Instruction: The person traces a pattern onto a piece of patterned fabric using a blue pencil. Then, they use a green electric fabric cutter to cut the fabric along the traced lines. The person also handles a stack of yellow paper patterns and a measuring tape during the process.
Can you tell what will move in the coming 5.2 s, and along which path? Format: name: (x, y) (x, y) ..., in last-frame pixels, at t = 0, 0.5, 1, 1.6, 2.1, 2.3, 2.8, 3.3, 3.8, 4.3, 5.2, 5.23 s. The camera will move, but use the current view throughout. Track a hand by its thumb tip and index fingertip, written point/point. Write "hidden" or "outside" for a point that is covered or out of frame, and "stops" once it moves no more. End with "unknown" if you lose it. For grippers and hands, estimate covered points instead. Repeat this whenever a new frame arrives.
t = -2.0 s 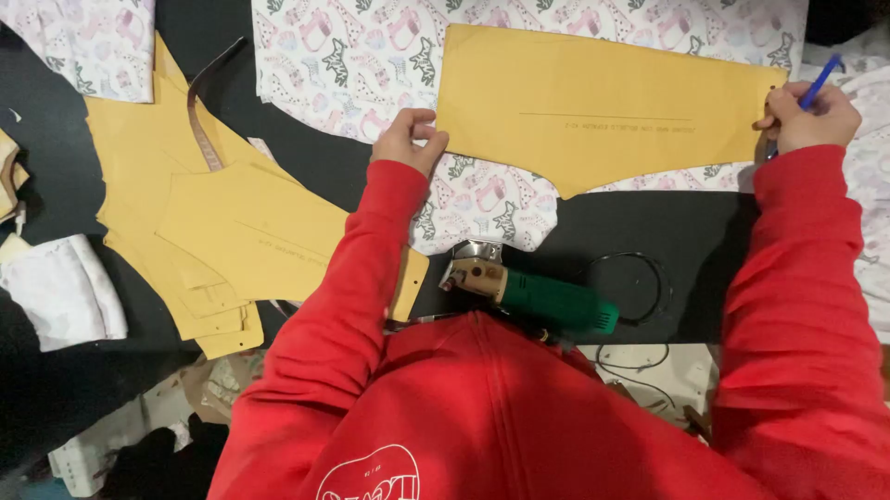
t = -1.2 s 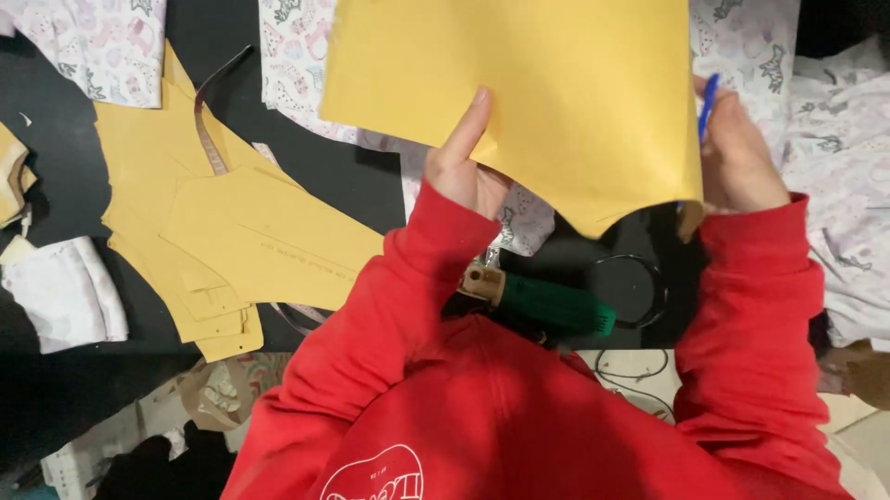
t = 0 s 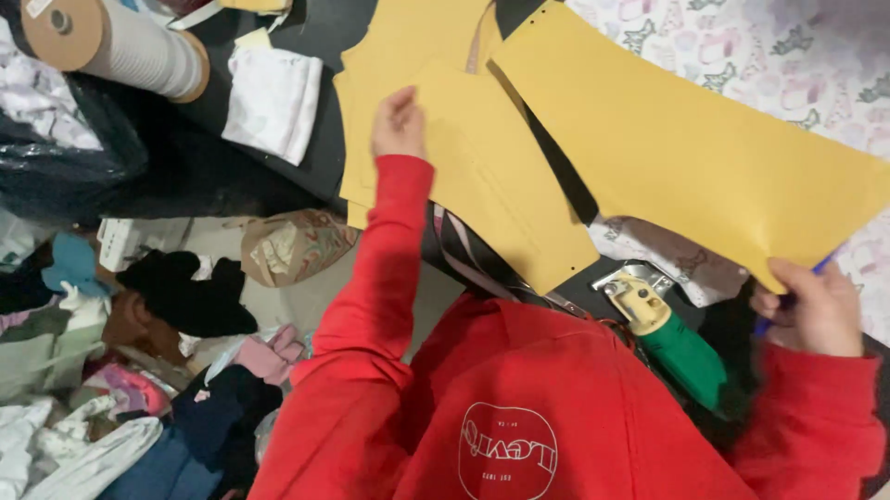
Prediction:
large yellow paper pattern: (681, 153) (586, 118) (525, 133) (449, 115) (457, 118) (450, 119) (454, 122) (454, 125) (460, 122) (502, 97) (507, 93) (504, 100)
small yellow paper pattern: (494, 174) (494, 174) (494, 174) (494, 174) (494, 174) (494, 174) (494, 174) (494, 174) (494, 174) (494, 174) (392, 46) (376, 48)
stack of yellow paper patterns: (396, 76) (386, 119) (338, 116) (333, 108) (348, 108) (340, 109) (324, 117) (343, 116) (338, 113) (328, 106) (333, 84) (333, 84)
blue pen: (793, 294) (726, 214) (631, 306) (573, 200) (556, 222) (547, 226) (549, 225) (550, 227) (554, 226) (639, 221) (622, 227) (611, 235)
left hand: (418, 111)/(406, 92) (345, 117)/(350, 125) (280, 118)/(278, 108) (319, 137)/(297, 128) (345, 129)/(335, 119) (323, 128)/(307, 122) (235, 126)/(232, 119) (265, 128)/(261, 121) (306, 135)/(279, 127) (303, 148)/(269, 128) (321, 94)/(305, 87) (308, 89)/(294, 82)
right hand: (775, 261)/(779, 246) (676, 200)/(696, 181) (613, 243)/(613, 231) (553, 212)/(562, 182) (539, 231)/(551, 204) (531, 236)/(542, 209) (531, 236)/(543, 210) (531, 238)/(543, 211) (535, 238)/(548, 211) (616, 201)/(600, 201) (599, 217)/(596, 204) (588, 220)/(586, 210)

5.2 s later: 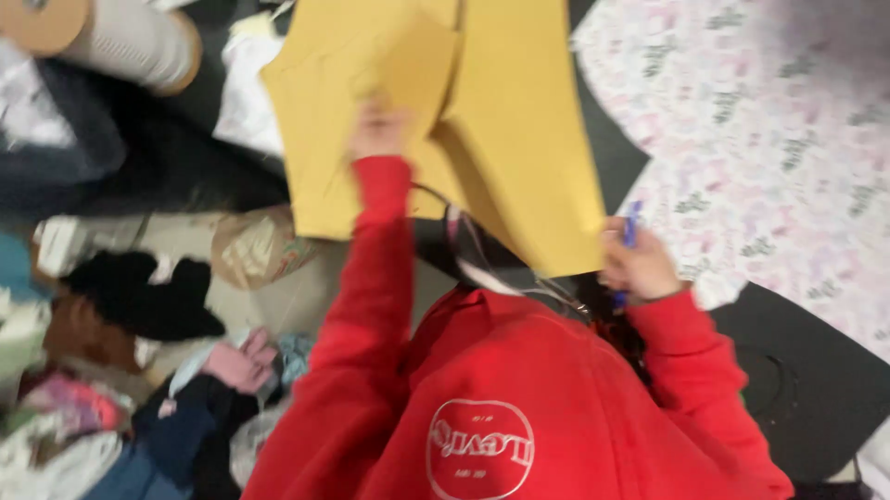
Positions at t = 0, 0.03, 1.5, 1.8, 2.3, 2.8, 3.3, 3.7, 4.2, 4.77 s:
large yellow paper pattern: (517, 118) (513, 124) (518, 98) stops
small yellow paper pattern: (410, 69) (394, 70) (791, 260) (775, 259) (788, 259) (761, 267) (799, 263) (802, 265) (776, 265) (811, 241)
blue pen: (627, 250) (617, 257) (847, 364) (870, 350) (872, 350) (867, 358) (864, 353) (863, 354) (854, 355) outside
left hand: (330, 112)/(312, 103) (316, 107)/(301, 98) (686, 232)/(675, 220) (672, 210)/(656, 181) (667, 204)/(673, 197) (659, 179)/(667, 174) (676, 214)/(691, 194) (675, 210)/(690, 193) (686, 252)/(693, 255) (706, 264)/(739, 252)
right hand: (606, 240)/(602, 227) (595, 242)/(592, 232) outside (839, 339)/(857, 339) (837, 330)/(848, 332) (831, 348)/(846, 342) (837, 340)/(846, 341) (835, 341)/(841, 342) (826, 342)/(839, 344) (865, 347)/(870, 348)

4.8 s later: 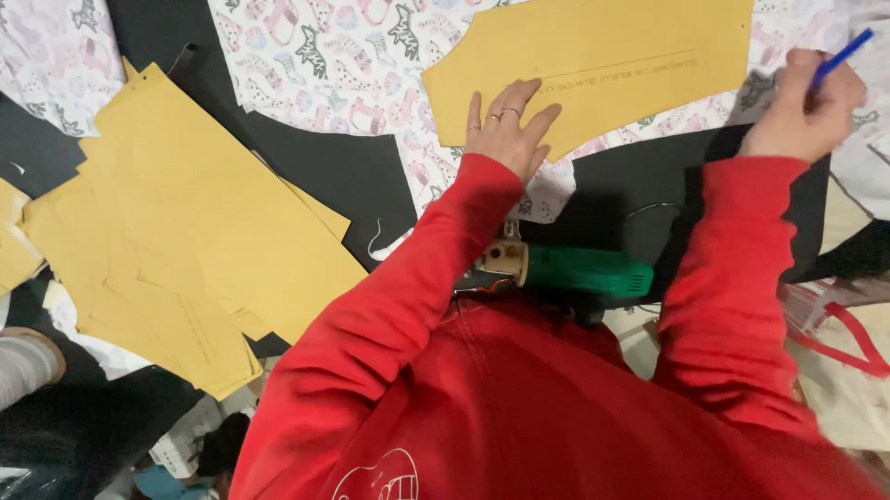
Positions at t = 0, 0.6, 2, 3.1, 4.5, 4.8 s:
blue pen: (837, 61) (620, 127) (785, 26) (711, 34) outside outside
left hand: (539, 143)/(552, 109) (552, 153)/(574, 96) (605, 82)/(690, 50) (571, 107)/(584, 77) (520, 135)/(513, 45) (524, 136)/(512, 44)
right hand: (779, 68)/(788, 62) (603, 135)/(602, 128) (763, 39)/(769, 36) (689, 28)/(699, 13) outside outside

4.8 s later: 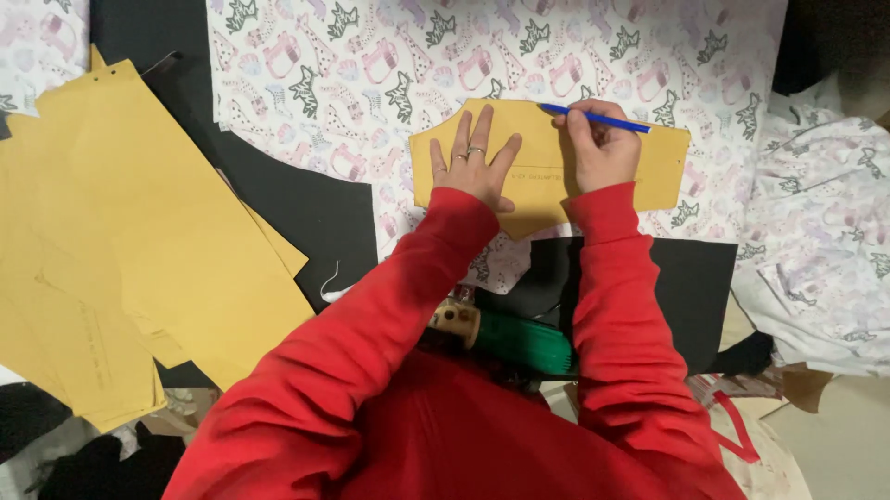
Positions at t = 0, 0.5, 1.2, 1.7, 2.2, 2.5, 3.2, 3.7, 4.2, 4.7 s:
large yellow paper pattern: (174, 222) (174, 222) (174, 222) (174, 222) (174, 222) (192, 265) (2, 377) (97, 340) stops
stack of yellow paper patterns: (70, 292) (70, 292) (70, 292) (70, 292) (70, 292) (70, 292) outside (6, 383) stops
blue pen: (594, 118) (692, 156) (493, 246) (572, 276) (596, 285) (592, 286) (559, 317) (517, 327) (518, 337) (501, 226)
pink and white measuring tape: hidden hidden hidden hidden hidden hidden (169, 319) (188, 237) (245, 243) (288, 312)
left hand: (506, 214)/(517, 136) (506, 208)/(513, 145) (432, 217)/(463, 199) (430, 210)/(454, 196) (427, 227)/(445, 209) (330, 306)/(299, 271) (122, 368)/(66, 341) (215, 263)/(189, 244) (124, 122)/(109, 103) (444, 252)/(454, 212)
right hand: (575, 113)/(578, 108) (678, 146)/(685, 145) (475, 246)/(473, 239) (551, 271)/(550, 265) (574, 275)/(571, 272) (576, 273)/(576, 268) (537, 308)/(539, 304) (499, 324)/(497, 309) (499, 335)/(487, 310) (463, 230)/(475, 210)

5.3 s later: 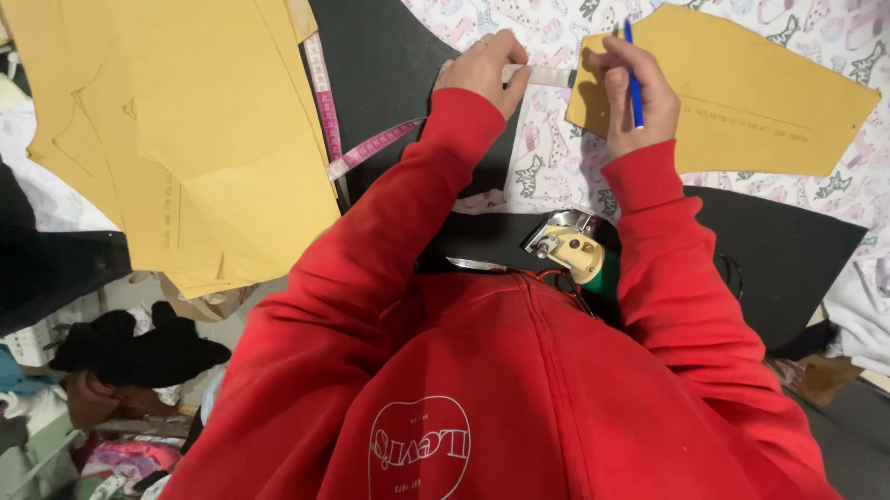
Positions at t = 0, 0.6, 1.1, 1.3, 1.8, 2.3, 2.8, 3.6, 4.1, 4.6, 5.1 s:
small yellow paper pattern: (716, 94) (716, 94) (716, 94) (716, 94) (716, 94) (716, 94) (716, 94) (716, 94) outside (737, 405) (584, 467)
blue pen: (633, 75) (611, 97) (610, 99) (692, 102) (852, 144) (860, 150) (566, 64) (839, 86) (631, 296) (535, 392) (480, 448)
pink and white measuring tape: (373, 144) (368, 144) (373, 143) (359, 140) (397, 179) stops
left hand: (524, 69)/(516, 59) (522, 67)/(512, 56) (525, 69)/(515, 57) (492, 54)/(488, 43) (589, 187)/(610, 135) (596, 191)/(602, 120) (598, 188)/(591, 136) (586, 190)/(591, 121) (563, 251)/(575, 241) (579, 356)/(586, 355) (575, 403)/(581, 399)
right hand: (614, 68)/(610, 42) (570, 96)/(576, 85) (570, 99)/(573, 90) (647, 90)/(657, 75) (835, 125)/(853, 123) (850, 126)/(881, 110) (551, 85)/(547, 79) (788, 97)/(794, 89) (830, 281)/(843, 275) (601, 389)/(609, 380) (497, 440)/(493, 437)

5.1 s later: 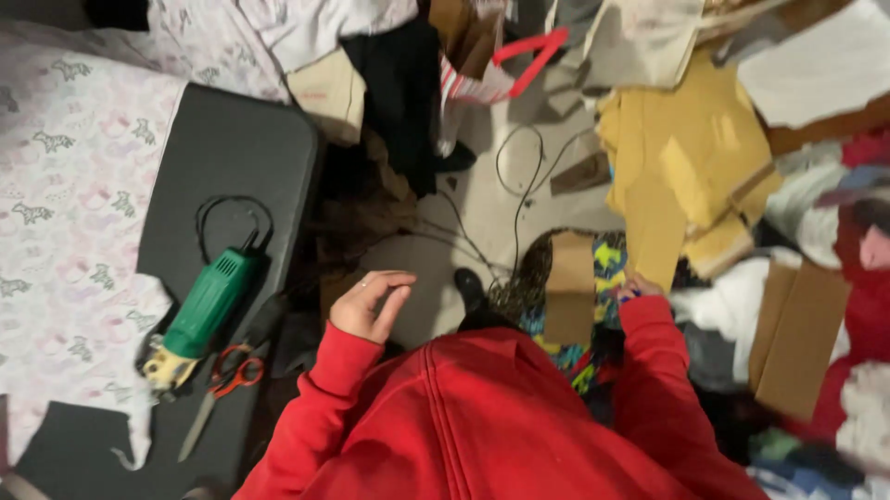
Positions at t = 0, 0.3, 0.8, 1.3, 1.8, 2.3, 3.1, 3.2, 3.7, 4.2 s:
small yellow paper pattern: (654, 229) (693, 265) (776, 193) hidden hidden hidden hidden hidden hidden hidden
blue pen: (629, 293) (635, 283) (646, 264) (659, 243) (483, 175) (250, 314) (242, 347) stops
red mate cup with metal straw: hidden hidden outside outside (303, 286) (204, 429) (142, 370) (134, 374) (126, 375) (126, 375)
green electric fabric cutter: (202, 317) (202, 317) (202, 317) (202, 317) (202, 317) (202, 317) (202, 317) (270, 318) (268, 321) (362, 134)
left hand: (404, 291)/(409, 278) (560, 142)/(539, 89) outside outside (366, 263)/(290, 242) (247, 382)/(206, 395) (147, 331)/(157, 366) (147, 331)/(157, 372) (215, 343)/(170, 387) (321, 178)/(316, 161)
right hand: (639, 267)/(636, 269) (648, 296)/(645, 299) (657, 318)/(654, 322) (649, 241)/(650, 231) (505, 177)/(507, 160) (281, 286)/(260, 290) (385, 257)/(343, 230) (377, 250)/(332, 229) (372, 251)/(333, 227) (462, 106)/(454, 82)

